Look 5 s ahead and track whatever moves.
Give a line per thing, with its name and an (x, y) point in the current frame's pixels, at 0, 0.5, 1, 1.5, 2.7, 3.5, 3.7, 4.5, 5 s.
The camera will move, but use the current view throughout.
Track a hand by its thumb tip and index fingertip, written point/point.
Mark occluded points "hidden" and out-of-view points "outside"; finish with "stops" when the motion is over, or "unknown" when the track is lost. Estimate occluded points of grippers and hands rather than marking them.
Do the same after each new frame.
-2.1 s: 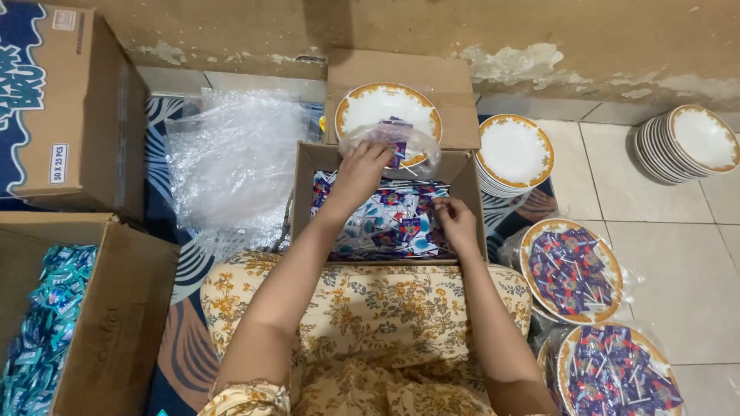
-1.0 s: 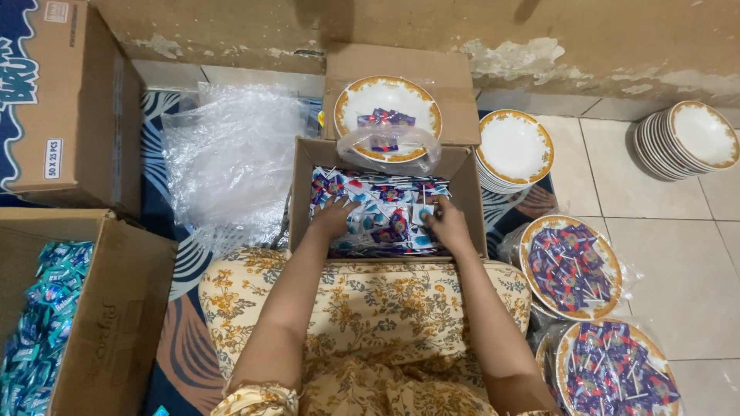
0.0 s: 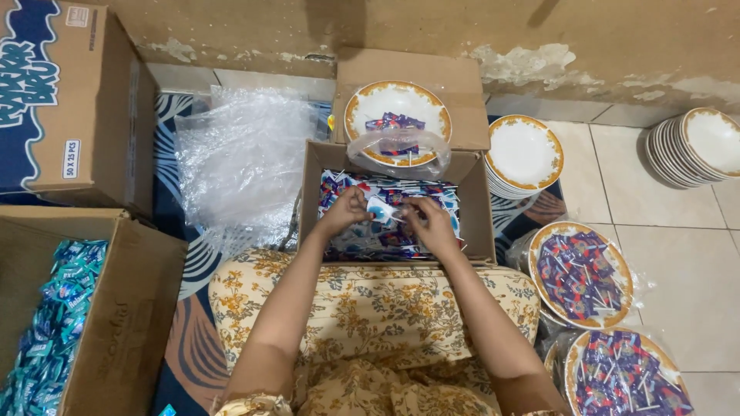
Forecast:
purple wrapped lollipop: (380, 209) (385, 200) (387, 147) hidden hidden hidden hidden hidden hidden
purple wrapped lollipop: hidden hidden hidden hidden (369, 200) (387, 144) (391, 136) hidden hidden
purple wrapped lollipop: hidden hidden hidden hidden hidden hidden hidden (386, 183) (407, 154)
left hand: (374, 219)/(363, 201) (373, 201)/(368, 198) (344, 213)/(355, 207) (349, 225)/(357, 212) (367, 221)/(366, 199) (348, 205)/(348, 186) (346, 204)/(347, 185) (337, 191)/(340, 183) (359, 239)/(362, 230)
right hand: (406, 213)/(403, 203) (398, 205)/(393, 196) (387, 156)/(397, 156) (386, 159)/(388, 150) (378, 208)/(374, 199) (385, 162)/(380, 153) (378, 148)/(386, 151) (384, 181)/(384, 176) (401, 180)/(401, 161)

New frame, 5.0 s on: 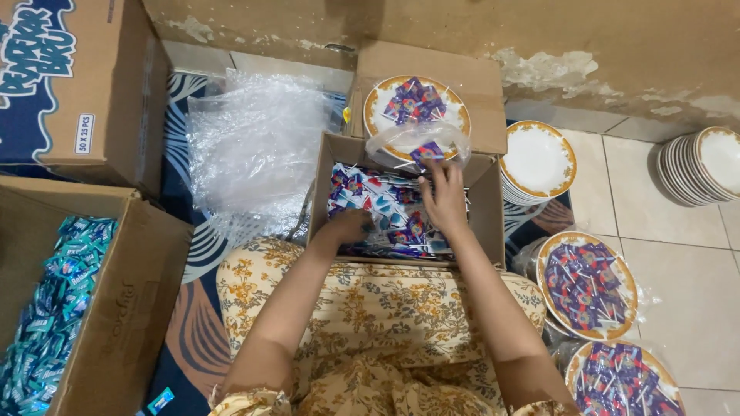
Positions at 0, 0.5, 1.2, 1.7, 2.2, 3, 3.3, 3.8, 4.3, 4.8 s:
purple wrapped lollipop: hidden hidden (428, 183) (424, 144) (430, 142) hidden hidden hidden hidden hidden
purple wrapped lollipop: hidden hidden hidden hidden (379, 199) (435, 143) (435, 143) (435, 143) (435, 143) hidden
purple wrapped lollipop: hidden hidden hidden hidden hidden hidden hidden hidden (397, 206) (422, 153)
left hand: (368, 235)/(372, 226) (374, 235)/(368, 219) (361, 221)/(365, 213) (356, 197)/(355, 188) (374, 199)/(374, 188) (351, 212)/(356, 201) (348, 199)/(351, 192) (350, 197)/(354, 198) (379, 200)/(378, 193) (365, 229)/(370, 219)
right hand: (421, 179)/(422, 160) (412, 223)/(416, 205) (433, 187)/(437, 182) (417, 159)/(418, 155) (390, 206)/(384, 195) (435, 170)/(436, 163) (439, 192)/(437, 189) (449, 195)/(446, 193) (405, 212)/(401, 202) (430, 145)/(434, 151)

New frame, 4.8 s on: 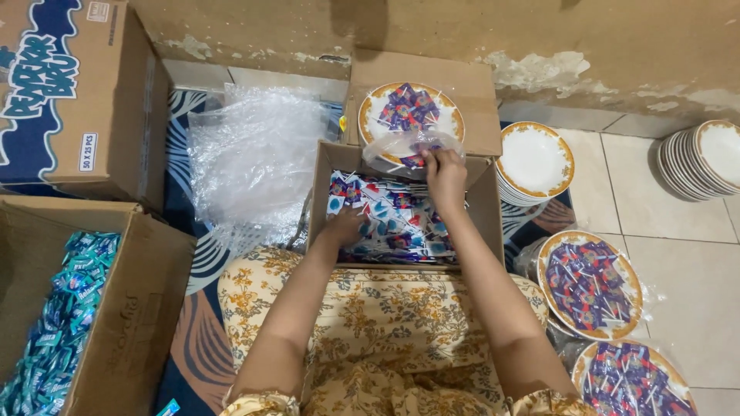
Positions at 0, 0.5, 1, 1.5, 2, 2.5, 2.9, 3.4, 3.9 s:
purple wrapped lollipop: hidden hidden hidden hidden hidden (426, 169) (414, 137) hidden hidden
purple wrapped lollipop: hidden hidden hidden hidden hidden hidden hidden (389, 155) (420, 144)
left hand: (364, 235)/(369, 225) (362, 234)/(368, 221) (362, 234)/(367, 228) (365, 237)/(368, 236) (361, 208)/(364, 205) (356, 202)/(363, 196) (355, 198)/(359, 193) (380, 165)/(388, 160) (413, 158)/(420, 126)
right hand: (424, 150)/(428, 156) (403, 164)/(407, 157) (412, 211)/(412, 205) (423, 222)/(427, 195) (436, 200)/(441, 197) (423, 164)/(431, 166) (409, 153)/(415, 147) (460, 188)/(460, 189) (445, 227)/(445, 212)

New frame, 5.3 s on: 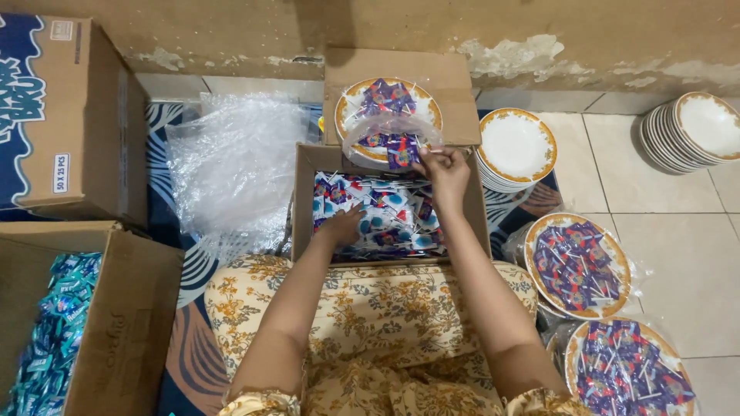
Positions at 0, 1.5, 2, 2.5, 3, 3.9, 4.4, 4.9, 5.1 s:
purple wrapped lollipop: hidden hidden hidden hidden hidden hidden hidden (401, 164) (393, 145)
left hand: (357, 236)/(365, 215) (366, 159)/(384, 149) (396, 171)/(404, 159) (409, 169)/(401, 151) (407, 155)/(390, 145) (362, 238)/(361, 219) (357, 225)/(356, 221) (336, 208)/(343, 199) (339, 211)/(344, 199)
right hand: (424, 149)/(434, 150) (431, 201)/(435, 196) (435, 193)/(446, 179) (442, 190)/(447, 186) (441, 191)/(445, 185) (431, 174)/(433, 168) (423, 217)/(415, 202) (414, 167)/(407, 156) (406, 158)/(401, 140)

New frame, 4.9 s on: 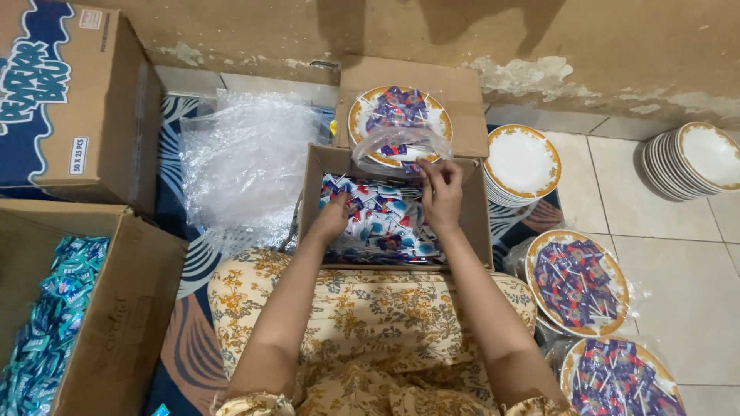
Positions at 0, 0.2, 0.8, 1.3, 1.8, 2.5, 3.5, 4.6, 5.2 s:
purple wrapped lollipop: (413, 169) (407, 149) hidden hidden hidden hidden hidden hidden hidden
purple wrapped lollipop: hidden (352, 205) (394, 178) (394, 155) (395, 149) (395, 149) hidden hidden hidden
purple wrapped lollipop: hidden hidden hidden hidden hidden hidden hidden (366, 201) (411, 150)
left hand: (344, 209)/(352, 200) (347, 212)/(352, 201) (394, 180)/(396, 166) (385, 165)/(393, 159) (391, 195)/(392, 190) (361, 234)/(367, 222) (344, 206)/(346, 196) (358, 207)/(354, 198) (343, 219)/(342, 202)
right hand: (425, 173)/(420, 161) (418, 163)/(414, 145) (427, 223)/(424, 222) (431, 222)/(429, 220) (433, 231)/(436, 209) (434, 218)/(435, 213) (406, 163)/(401, 155) (369, 214)/(373, 182) (425, 170)/(420, 152)

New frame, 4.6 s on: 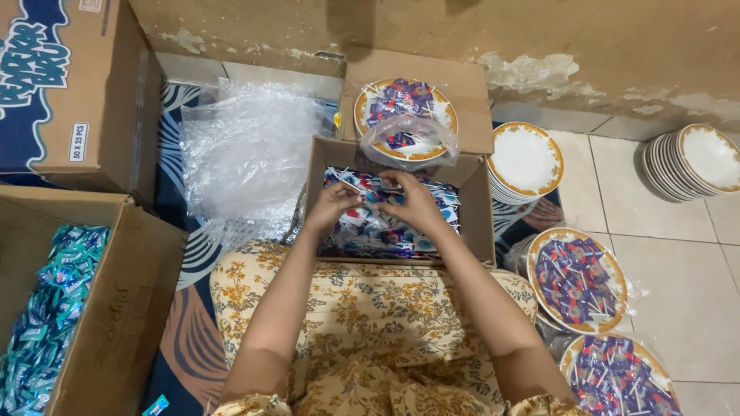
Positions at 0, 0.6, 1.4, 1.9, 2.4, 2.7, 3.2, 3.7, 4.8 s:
purple wrapped lollipop: (372, 195) (418, 144) hidden hidden hidden hidden hidden hidden hidden
left hand: (364, 201)/(359, 192) (346, 213)/(345, 196) (349, 211)/(349, 203) (353, 217)/(349, 215) (353, 193)/(357, 189) (355, 184)/(358, 182) (380, 186)/(388, 181) (417, 148)/(420, 145) (359, 222)/(369, 210)
right hand: (376, 208)/(380, 175) (432, 165)/(427, 147) (432, 228)/(431, 206) (446, 200)/(449, 195) (441, 153)/(441, 146) (419, 150)/(418, 142) (447, 171)/(447, 177) (448, 207)/(443, 204) (427, 204)/(426, 195)

